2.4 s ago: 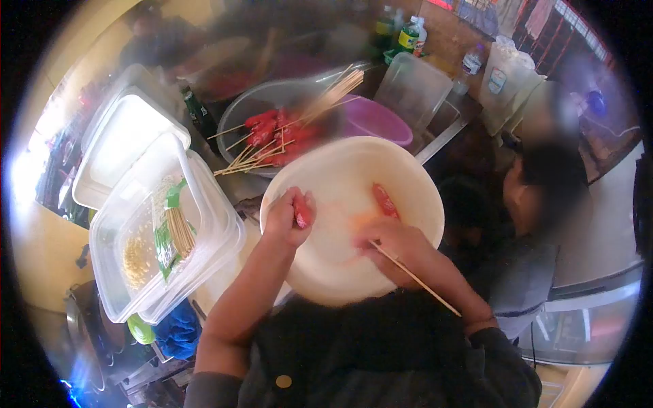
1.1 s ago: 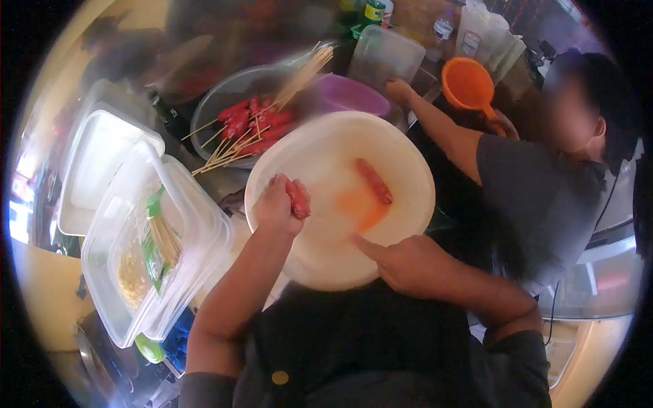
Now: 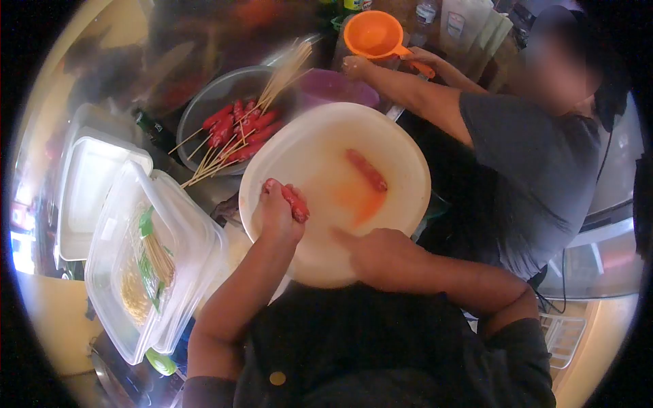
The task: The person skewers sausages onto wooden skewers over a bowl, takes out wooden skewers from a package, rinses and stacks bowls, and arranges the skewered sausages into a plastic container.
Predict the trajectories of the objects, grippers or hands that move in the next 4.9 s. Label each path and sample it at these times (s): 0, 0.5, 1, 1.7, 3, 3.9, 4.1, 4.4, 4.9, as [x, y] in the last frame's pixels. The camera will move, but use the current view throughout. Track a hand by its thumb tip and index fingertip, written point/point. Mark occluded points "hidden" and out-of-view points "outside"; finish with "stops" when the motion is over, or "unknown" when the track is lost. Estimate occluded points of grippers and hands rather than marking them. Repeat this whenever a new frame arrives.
wooden skewer: hidden hidden [374, 243] [379, 250] [348, 233] hidden hidden hidden [371, 244]
left hand: [274, 179]/[281, 185] [272, 181]/[278, 183] [261, 174]/[275, 178] [260, 173]/[274, 178] [253, 180]/[271, 176] [266, 180]/[278, 183] [267, 179]/[278, 182] [265, 177]/[278, 181] [263, 178]/[273, 183]
right hand: [359, 257]/[337, 227] [336, 244]/[323, 219] [383, 249]/[362, 232] [384, 257]/[366, 242] [358, 243]/[339, 227] [350, 236]/[343, 230] [350, 236]/[343, 229] [350, 237]/[345, 231] [374, 250]/[366, 242]

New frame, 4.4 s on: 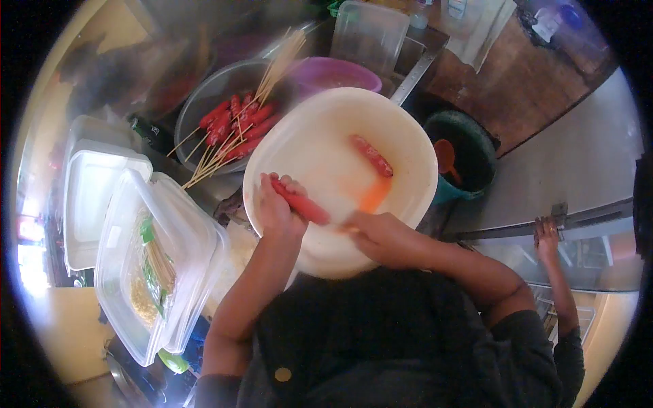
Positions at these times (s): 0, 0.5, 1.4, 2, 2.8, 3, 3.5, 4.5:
red sausage: [299, 202] [296, 201] [296, 201] [298, 201] [255, 76] [215, 99] hidden hidden
red sausage: [371, 155] [371, 155] [371, 155] [371, 155] [371, 155] [371, 155] [371, 155] [376, 143]
large white bowl: [341, 183] [341, 183] [341, 183] [341, 183] [341, 183] [341, 183] [341, 183] [351, 168]
left hand: [263, 175]/[276, 178] [262, 176]/[271, 180] [264, 175]/[275, 180] [266, 176]/[276, 178] [274, 182]/[277, 181] [275, 184]/[279, 180] [273, 191]/[279, 188] [369, 149]/[361, 132]
right hand: [351, 235]/[346, 229] [377, 248]/[369, 239] [352, 243]/[343, 230] [340, 233]/[333, 222] [297, 84]/[300, 91] [225, 99]/[225, 111] [259, 84]/[259, 85] [416, 125]/[412, 123]

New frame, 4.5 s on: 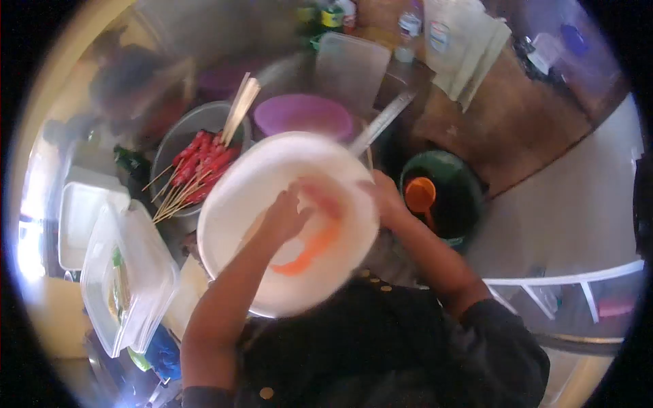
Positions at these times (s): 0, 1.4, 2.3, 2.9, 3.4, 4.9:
red sausage: [318, 199] [301, 138] [299, 128] [301, 118] [295, 112] [306, 115]
wooden skewer: [371, 168] [384, 78] [411, 111] [365, 146] [364, 135] [371, 138]
large white bowl: [289, 223] [323, 98] [314, 98] stops
left hand: [308, 206]/[303, 187] [292, 130]/[283, 124] [284, 113]/[295, 110] [275, 110]/[292, 99] [270, 101]/[280, 92] [285, 101]/[294, 101]
right hand: [357, 184]/[358, 180] [371, 73]/[370, 77] [411, 112]/[403, 98] [380, 157]/[364, 145] [384, 148]/[367, 133] [383, 150]/[368, 134]

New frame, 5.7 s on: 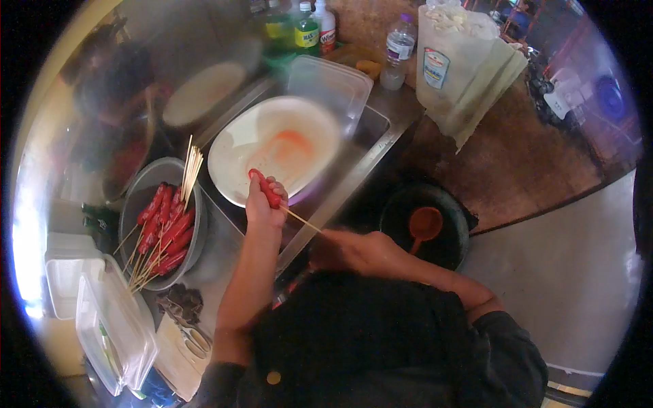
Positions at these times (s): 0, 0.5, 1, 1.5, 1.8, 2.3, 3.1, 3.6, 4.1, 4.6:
red sausage: [267, 190] [262, 187] [271, 188] [272, 192] [272, 191] [278, 192] [276, 186] [280, 185] [262, 193] [261, 194]
left hand: [251, 173]/[264, 176] [250, 173]/[253, 174] [253, 176]/[263, 174] [254, 166]/[260, 163] [252, 162]/[262, 156] [253, 166]/[263, 158] [261, 166]/[271, 164] [265, 165]/[274, 161] [243, 180]/[254, 174] [243, 185]/[253, 178]
right hand: [343, 250]/[326, 232] [339, 250]/[325, 230] [338, 245]/[322, 226] [342, 253]/[327, 231] [346, 251]/[329, 234] [344, 245]/[326, 227] [347, 243]/[331, 225] [340, 234]/[325, 220] [383, 242]/[385, 236] [364, 193]/[354, 194]

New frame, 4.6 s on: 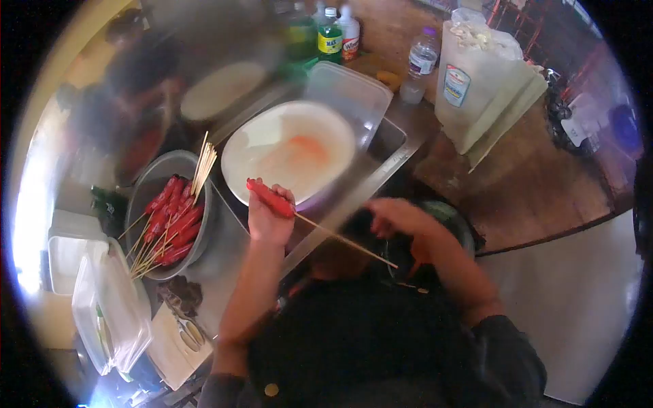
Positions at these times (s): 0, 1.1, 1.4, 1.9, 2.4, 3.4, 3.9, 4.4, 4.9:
red sausage: [271, 198] [273, 202] [277, 202] [274, 199] [283, 205] [290, 208] [289, 210] [297, 211] [297, 212]
wooden skewer: [341, 238] [323, 243] [323, 236] [323, 238] [320, 237] [325, 242] [326, 243] stops
left hand: [254, 186]/[264, 180] [245, 182]/[257, 174] [250, 183]/[261, 176] [242, 184]/[254, 174] [252, 181]/[271, 178] [262, 182]/[279, 185] [256, 178]/[271, 178] [269, 177]/[280, 182] [269, 183]/[280, 188]
right hand: [374, 207]/[364, 206] [336, 256]/[319, 235] [333, 250]/[318, 232] [327, 245]/[311, 237] [333, 249]/[318, 230] [326, 255]/[314, 237] [337, 259]/[324, 242] [341, 248]/[330, 237] [337, 244]/[328, 236]

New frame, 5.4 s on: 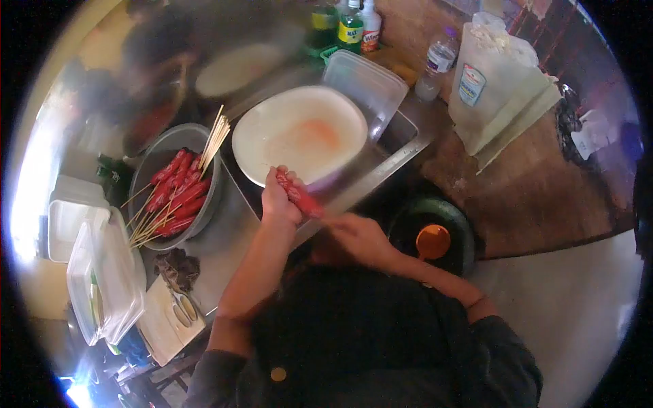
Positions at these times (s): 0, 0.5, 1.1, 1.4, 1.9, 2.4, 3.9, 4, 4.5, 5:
red sausage: [299, 196] [252, 182] hidden hidden hidden hidden hidden hidden hidden hidden
wooden skewer: [330, 223] [300, 225] hidden hidden hidden hidden hidden hidden hidden hidden
bundle of wooden skewers: [214, 142] [214, 142] [214, 142] [216, 140] [264, 158] [266, 246] [149, 268] [134, 278] [110, 306] [89, 295]
left hand: [273, 166]/[284, 170] [264, 190]/[272, 179] [173, 182]/[159, 154] [212, 164]/[206, 145] [254, 161]/[258, 155] [265, 251]/[263, 236] [135, 356]/[113, 339] [148, 356]/[128, 341] [117, 375]/[102, 369] [109, 350]/[94, 345]
right hand: [336, 230]/[328, 221] [317, 237]/[307, 225] [362, 237]/[357, 227] [373, 239]/[365, 224] [359, 183]/[363, 141] [281, 257]/[282, 253] [157, 295]/[176, 297] [150, 303]/[166, 303] [119, 311]/[127, 288] [96, 302]/[93, 286]

